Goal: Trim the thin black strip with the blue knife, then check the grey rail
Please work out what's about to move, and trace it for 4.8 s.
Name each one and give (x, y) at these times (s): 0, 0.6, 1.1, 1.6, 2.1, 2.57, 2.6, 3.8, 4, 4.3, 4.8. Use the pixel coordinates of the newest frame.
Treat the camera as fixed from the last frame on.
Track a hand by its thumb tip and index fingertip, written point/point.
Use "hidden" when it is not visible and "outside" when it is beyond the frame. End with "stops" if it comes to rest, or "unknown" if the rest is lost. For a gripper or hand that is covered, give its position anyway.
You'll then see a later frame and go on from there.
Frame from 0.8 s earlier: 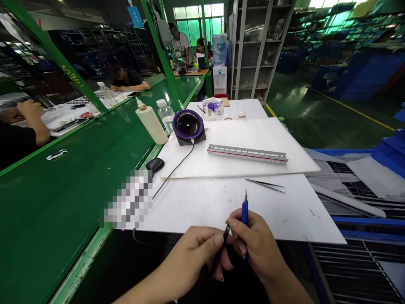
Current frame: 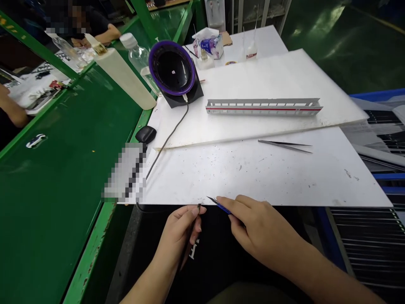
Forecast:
blue utility knife: (223, 208) (224, 210) (216, 205) (214, 204) (215, 207) (220, 209) (220, 209) (216, 205) stops
thin black strip: (189, 238) (196, 238) (198, 237) (197, 238) (192, 256) (194, 243) (194, 244) (198, 240) stops
left hand: (200, 207)/(205, 211) (212, 206)/(215, 210) (212, 205)/(215, 209) (212, 204)/(214, 212) (212, 206)/(216, 214) (212, 205)/(214, 214) (212, 205)/(214, 214) (212, 204)/(212, 215) stops

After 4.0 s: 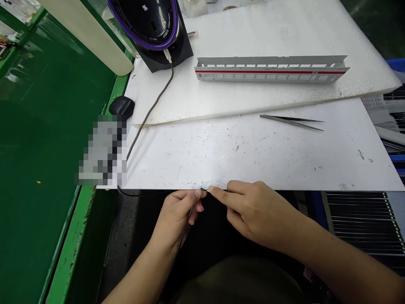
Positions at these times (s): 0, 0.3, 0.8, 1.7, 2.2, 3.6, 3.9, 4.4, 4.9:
left hand: (203, 190)/(202, 203) (203, 190)/(203, 205) (203, 190)/(204, 203) (203, 190)/(204, 198) stops

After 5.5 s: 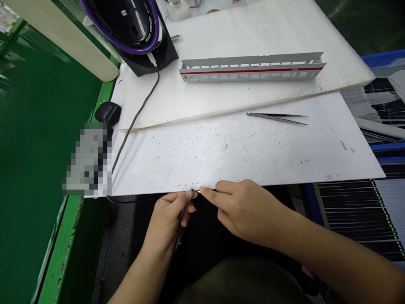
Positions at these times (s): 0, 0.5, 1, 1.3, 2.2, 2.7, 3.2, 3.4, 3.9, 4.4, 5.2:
blue utility knife: (199, 192) (199, 191) (199, 192) (200, 192) (215, 195) (227, 202) (242, 211) (252, 217) (252, 198) (256, 192) (224, 193)
thin black strip: (179, 227) (179, 227) (178, 227) (177, 230) (174, 227) (172, 228) (195, 222) (181, 229) (182, 202) (183, 193) (180, 255)
left hand: (194, 190)/(195, 195) (194, 190)/(196, 195) (194, 190)/(195, 196) (194, 190)/(196, 196) (191, 190)/(196, 196) (188, 192)/(196, 198) (198, 226)/(202, 225) (191, 231)/(198, 219) (193, 198)/(193, 184) (192, 187)/(190, 174) (201, 206)/(207, 217)
right hand: (220, 203)/(200, 190) (219, 203)/(200, 190) (220, 204)/(201, 190) (220, 203)/(201, 190) (226, 205)/(206, 185) (237, 212)/(220, 186) unknown

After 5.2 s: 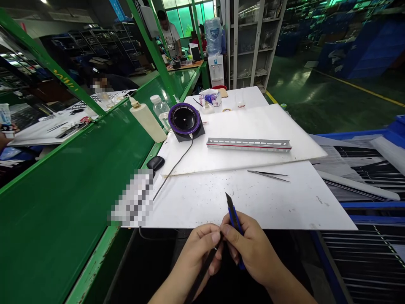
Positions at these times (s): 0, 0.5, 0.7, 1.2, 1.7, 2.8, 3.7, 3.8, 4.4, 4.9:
blue utility knife: (235, 223) (236, 228) (225, 232) (221, 232) (216, 229) (222, 233) (216, 229) (218, 230) (218, 229) (244, 239)
thin black strip: (206, 264) (192, 266) (196, 265) (200, 261) (199, 262) (197, 259) (198, 262) (198, 262) (196, 259) (200, 274)
left hand: (221, 230)/(223, 242) (210, 232)/(212, 240) (210, 230)/(212, 237) (213, 227)/(213, 235) (212, 227)/(213, 235) (211, 227)/(213, 233) (212, 228)/(212, 237) (211, 227)/(213, 235) (210, 225)/(213, 234) (215, 238)/(219, 247)
right hand: (221, 224)/(221, 234) (240, 235)/(228, 220) (235, 238)/(220, 223) (234, 239)/(215, 225) (233, 240)/(216, 226) (237, 244)/(220, 225) (235, 243)/(219, 226) (235, 243)/(219, 226) (235, 242)/(219, 225) (233, 249)/(223, 226)

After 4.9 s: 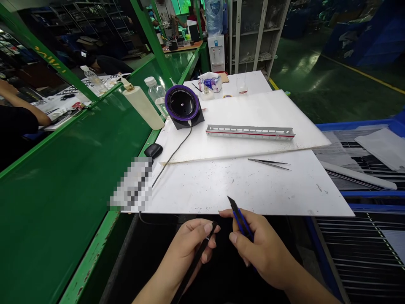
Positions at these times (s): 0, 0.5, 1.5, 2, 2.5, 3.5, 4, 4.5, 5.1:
blue utility knife: (242, 224) (237, 231) hidden hidden (278, 238) (245, 225) (228, 219) (233, 217) (223, 221)
thin black strip: (198, 256) (215, 227) hidden hidden (237, 254) (225, 229) (198, 259) (197, 255) (194, 250)
right hand: (231, 233)/(221, 212) (231, 238)/(217, 240) unknown

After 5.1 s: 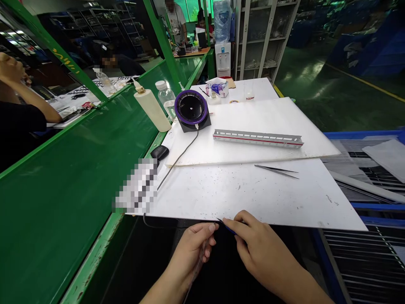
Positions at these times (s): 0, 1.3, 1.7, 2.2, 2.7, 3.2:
blue utility knife: (230, 228) (219, 220) stops
thin black strip: (200, 258) (204, 250) (204, 253) stops

